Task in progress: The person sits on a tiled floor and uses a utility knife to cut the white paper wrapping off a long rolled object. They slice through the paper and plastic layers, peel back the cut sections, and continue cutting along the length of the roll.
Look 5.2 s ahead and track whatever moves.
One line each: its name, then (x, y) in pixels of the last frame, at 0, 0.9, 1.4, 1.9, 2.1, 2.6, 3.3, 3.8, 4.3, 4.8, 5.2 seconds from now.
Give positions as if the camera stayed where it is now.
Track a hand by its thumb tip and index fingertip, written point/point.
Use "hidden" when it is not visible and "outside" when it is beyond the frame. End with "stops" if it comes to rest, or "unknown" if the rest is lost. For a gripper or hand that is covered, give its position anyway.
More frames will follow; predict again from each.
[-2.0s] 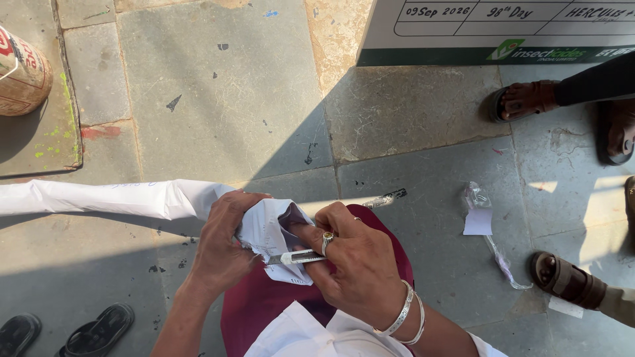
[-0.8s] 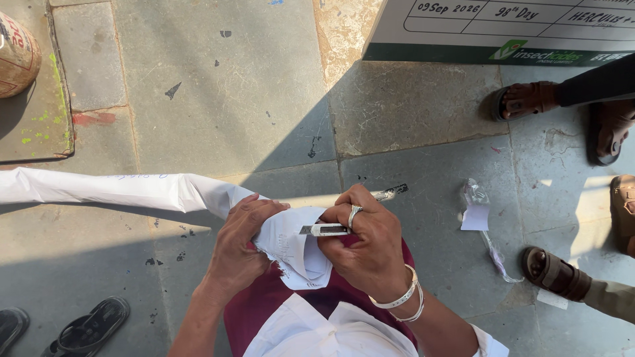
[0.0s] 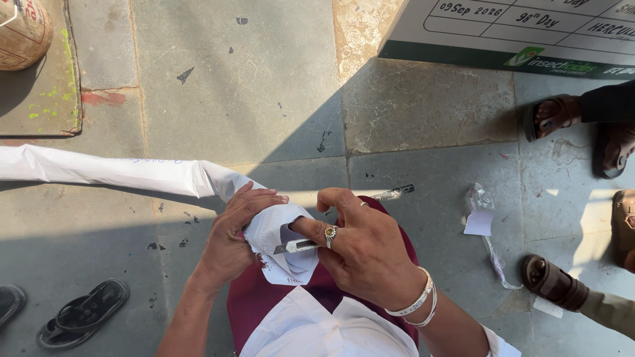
long roll wrapped in white paper: (164, 177) (49, 210) (10, 239) (5, 241) (11, 238) (30, 233) (30, 241) (32, 244) (31, 244) (12, 249) (27, 242)
white utility knife: (298, 246) (273, 241) (276, 279) (293, 315) (294, 327) (314, 341) (307, 347) (319, 355) (315, 356) (276, 294) (276, 287)
left hand: (289, 249)/(287, 206) (229, 255)/(220, 259) (225, 294)/(225, 283) (248, 317)/(247, 308) (250, 320)/(252, 304) (257, 337)/(265, 329) (248, 341)/(253, 335) (234, 350)/(240, 349) (240, 352)/(238, 341) (196, 293)/(180, 285) (206, 285)/(206, 272)
right hand: (319, 251)/(298, 226) (259, 243)/(243, 234) (259, 277)/(241, 264) (271, 297)/(256, 284) (274, 309)/(260, 291) (300, 322)/(282, 311) (305, 337)/(284, 313) (305, 344)/(315, 331) (294, 341)/(308, 329) (246, 298)/(241, 271) (237, 302)/(236, 263)

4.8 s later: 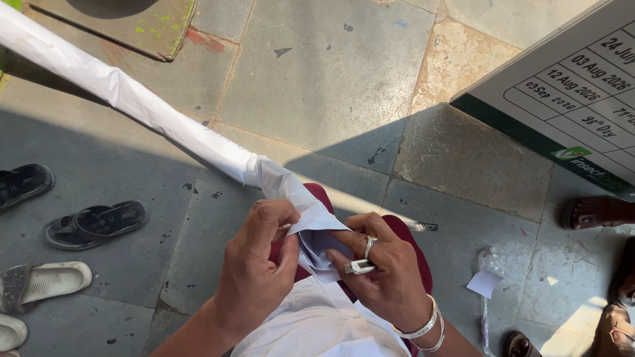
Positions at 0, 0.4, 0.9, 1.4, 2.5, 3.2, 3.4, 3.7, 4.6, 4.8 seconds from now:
long roll wrapped in white paper: (181, 127) (190, 128) (190, 132) (188, 130) (257, 158) (260, 162) (260, 165) (261, 167) (272, 168) (272, 173)
white utility knife: (360, 267) (362, 261) (363, 252) (382, 236) (403, 238) (399, 249) (417, 243) (407, 232) (418, 277) (418, 289)
left hand: (298, 235)/(296, 221) (308, 232)/(308, 222) (308, 221)/(307, 208) (308, 215)/(312, 208) (393, 208)/(389, 193) (405, 207)/(393, 209) (408, 209)/(393, 211) (413, 215)/(392, 215) (416, 237)/(401, 214) (420, 261)/(403, 236)
right hand: (330, 260)/(332, 236) (322, 260)/(330, 227) (343, 246)/(333, 227) (332, 250)/(345, 206) (396, 237)/(408, 226) (399, 235)/(411, 241) (401, 237)/(416, 242) (393, 241)/(417, 248) (417, 273)/(416, 264) (413, 277)/(412, 263)

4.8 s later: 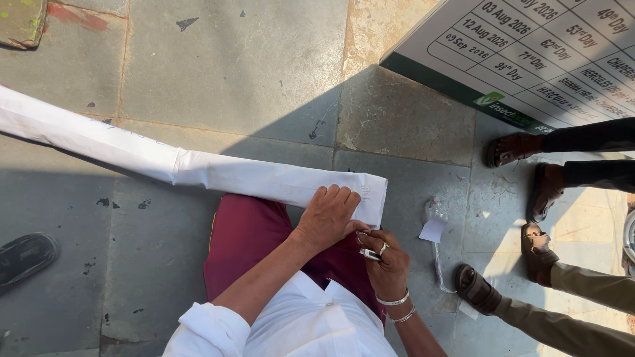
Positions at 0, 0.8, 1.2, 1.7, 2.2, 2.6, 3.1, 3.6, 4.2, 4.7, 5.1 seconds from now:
long roll wrapped in white paper: (189, 167) (178, 166) (182, 161) (193, 157) (192, 153) (185, 145) (194, 140) (195, 139) (205, 121) (205, 119) (208, 115)
white utility knife: (370, 255) (411, 123) (414, 173) (420, 244) (420, 237) (416, 211) (384, 203) (376, 211) (400, 140) (380, 125) (396, 180)
torn strip of white wrapping paper: hidden (362, 157) (380, 166) (375, 220) (379, 220) (388, 190) (361, 208) (406, 167) (400, 70) (356, 76) (395, 124)
left hand: (368, 227)/(349, 205) (345, 240)/(338, 231) (337, 178)/(328, 181) (340, 137)/(328, 154) (332, 132)/(323, 145) (329, 136)/(319, 151) (350, 209)/(329, 172) (346, 217)/(331, 221) (365, 191)/(355, 187) (350, 131)/(343, 143) (347, 80)/(340, 99)
right hand: (363, 244)/(361, 232) (384, 132)/(385, 135) (401, 155)/(395, 156) (392, 239)/(390, 244) (405, 238)/(400, 227) (379, 211)/(393, 177) (359, 205)/(357, 205) (371, 202)/(363, 193) (375, 133)/(368, 128) (359, 123)/(353, 120) (398, 171)/(388, 164)

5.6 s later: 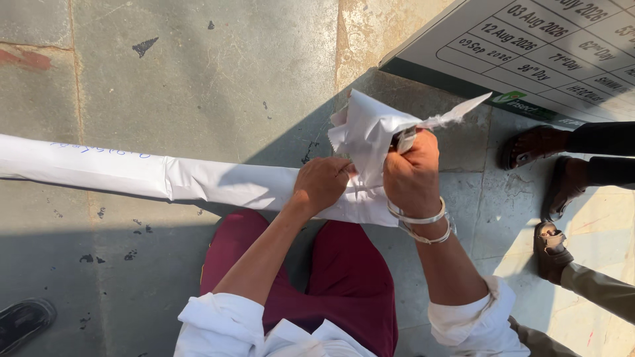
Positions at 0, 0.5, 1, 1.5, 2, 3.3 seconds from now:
white utility knife: (406, 142) (452, 309) (484, 309) (579, 254) (396, 229) (385, 229)
torn strip of white wrapping paper: (382, 124) (427, 286) (453, 269) (488, 253) (446, 236) (458, 315)
left hand: (359, 169)/(350, 164) (359, 157)/(349, 165) (355, 150)/(342, 163) (371, 188)/(338, 198) (366, 192)/(337, 205) (361, 209)/(333, 197)
right hand: (390, 160)/(378, 160) (424, 294)/(429, 281) (470, 290)/(464, 271) (559, 246)/(555, 234) (379, 225)/(383, 221) (360, 232)/(357, 213)

